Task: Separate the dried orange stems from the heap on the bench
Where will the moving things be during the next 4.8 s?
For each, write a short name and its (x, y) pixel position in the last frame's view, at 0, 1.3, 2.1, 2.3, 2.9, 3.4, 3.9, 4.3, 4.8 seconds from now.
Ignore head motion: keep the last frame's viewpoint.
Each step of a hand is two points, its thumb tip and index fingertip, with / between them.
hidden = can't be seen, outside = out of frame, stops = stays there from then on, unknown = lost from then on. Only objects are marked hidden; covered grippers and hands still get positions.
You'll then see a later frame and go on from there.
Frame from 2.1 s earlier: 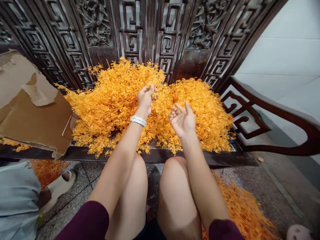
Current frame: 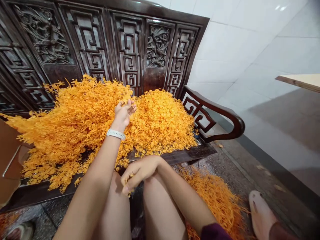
dried orange flower sprig: (126, 99) (133, 104) (133, 102) (135, 102) (143, 115) (131, 103) (134, 100) (139, 111) (144, 115)
left hand: (133, 103)/(128, 103) (145, 117)/(140, 114) (139, 113)/(136, 112) (142, 113)/(138, 112) (148, 115)/(149, 113) (135, 108)/(129, 106) (136, 103)/(135, 107) (140, 108)/(137, 109) (143, 108)/(138, 117)
right hand: (129, 198)/(132, 192) (153, 121)/(148, 126) (139, 178)/(134, 174) (158, 121)/(147, 124) (147, 120)/(146, 122) (131, 156)/(128, 163) (155, 113)/(152, 114) (150, 112)/(148, 112) (141, 111)/(141, 113)

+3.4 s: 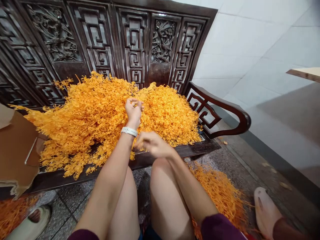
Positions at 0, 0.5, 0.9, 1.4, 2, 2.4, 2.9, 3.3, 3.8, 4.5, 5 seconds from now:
dried orange flower sprig: (137, 97) (139, 94) (144, 106) (149, 109) (149, 112) (131, 103) (153, 108) (149, 110) (138, 100) (155, 110) (159, 118)
left hand: (141, 103)/(135, 100) (142, 98)/(140, 101) (145, 102)/(142, 103) (148, 103)/(143, 111) (139, 100)/(137, 107) (130, 96)/(129, 101) (157, 109)/(152, 110) (148, 107)/(145, 106) (144, 101)/(141, 100) (160, 109)/(155, 104) (166, 120)/(161, 120)
right hand: (138, 146)/(135, 152) (160, 107)/(157, 108) (155, 106)/(153, 106) (146, 105)/(146, 108) (142, 116)/(148, 117) (152, 112)/(152, 114) (158, 110)/(157, 112) (149, 123)/(149, 126) (172, 107)/(169, 107) (166, 107)/(162, 113) (164, 112)/(163, 119)

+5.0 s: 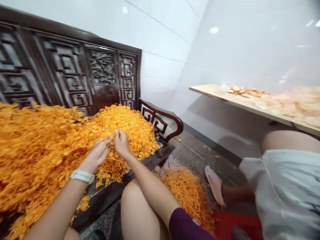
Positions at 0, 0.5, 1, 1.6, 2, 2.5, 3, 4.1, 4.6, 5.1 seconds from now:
dried orange flower sprig: (111, 137) (108, 139) (104, 143) (99, 127) (105, 130) (110, 133) (84, 125) (100, 130) (102, 132) (103, 133)
right hand: (116, 130)/(117, 137) (109, 132)/(114, 141) (115, 128)/(120, 138) (130, 124)/(121, 129) (120, 129)/(121, 132) (126, 126)/(127, 133) (89, 172)/(93, 172) (106, 132)/(108, 135) (96, 190)/(94, 189) (107, 133)/(111, 135)

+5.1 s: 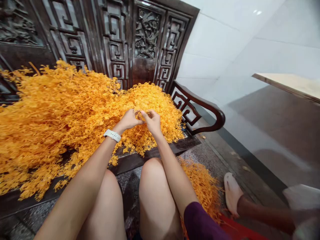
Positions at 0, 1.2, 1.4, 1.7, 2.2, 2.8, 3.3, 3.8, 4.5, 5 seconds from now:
dried orange flower sprig: (138, 111) (127, 99) (131, 98) (144, 106) (126, 99) (137, 105) (142, 103) (136, 98) (130, 103) (133, 104)
left hand: (146, 122)/(143, 117) (132, 102)/(128, 104) (137, 98)/(132, 103) (150, 109)/(140, 110) (135, 99)/(129, 106) (145, 108)/(129, 112) (147, 102)/(137, 109) (141, 95)/(139, 104) (138, 104)/(136, 106) (141, 105)/(134, 109)
right hand: (142, 111)/(144, 114) (157, 123)/(154, 122) (158, 108)/(158, 111) (152, 106)/(150, 106) (133, 141)/(134, 147) (149, 109)/(146, 114) (141, 119)/(141, 123) (164, 107)/(160, 112) (126, 146)/(127, 149) (159, 103)/(154, 107)

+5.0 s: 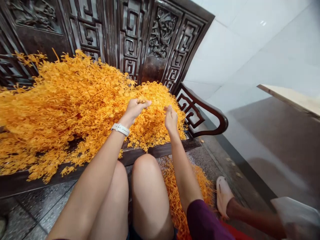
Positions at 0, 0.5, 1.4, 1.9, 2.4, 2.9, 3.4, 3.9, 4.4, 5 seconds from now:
dried orange flower sprig: (146, 100) (135, 100) (176, 126) (174, 120) (171, 117) (169, 120) (167, 118) (168, 119) (171, 119) (165, 132)
left hand: (154, 102)/(146, 106) (144, 101)/(137, 105) (184, 126)/(175, 127) (180, 121)/(173, 127) (176, 114)/(171, 121) (165, 107)/(163, 110) (167, 114)/(162, 120) (172, 117)/(166, 119) (173, 110)/(164, 118) (171, 107)/(161, 116)
right hand: (170, 103)/(163, 106) (149, 168)/(145, 170) (188, 134)/(185, 136) (196, 151)/(193, 151) (172, 118)/(168, 118) (173, 118)/(172, 119) (168, 115)/(169, 118) (171, 114)/(169, 117) (170, 115)/(168, 120) (174, 117)/(169, 124)

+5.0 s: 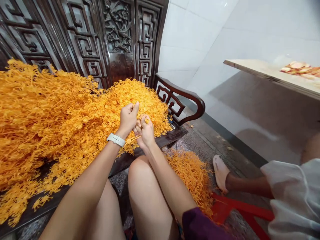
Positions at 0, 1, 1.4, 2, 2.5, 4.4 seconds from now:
dried orange flower sprig: (139, 129) (151, 137) (146, 128) (152, 116) (147, 115) (67, 95)
left hand: (139, 102)/(132, 113) (133, 94)/(133, 97) (148, 106)/(145, 119) (153, 108)/(151, 112) (154, 107)/(150, 113) (52, 84)/(66, 89)
right hand: (142, 111)/(142, 119) (152, 122)/(148, 126) (150, 118)/(150, 122) (158, 108)/(154, 113) (152, 105)/(150, 112) (139, 108)/(137, 117)

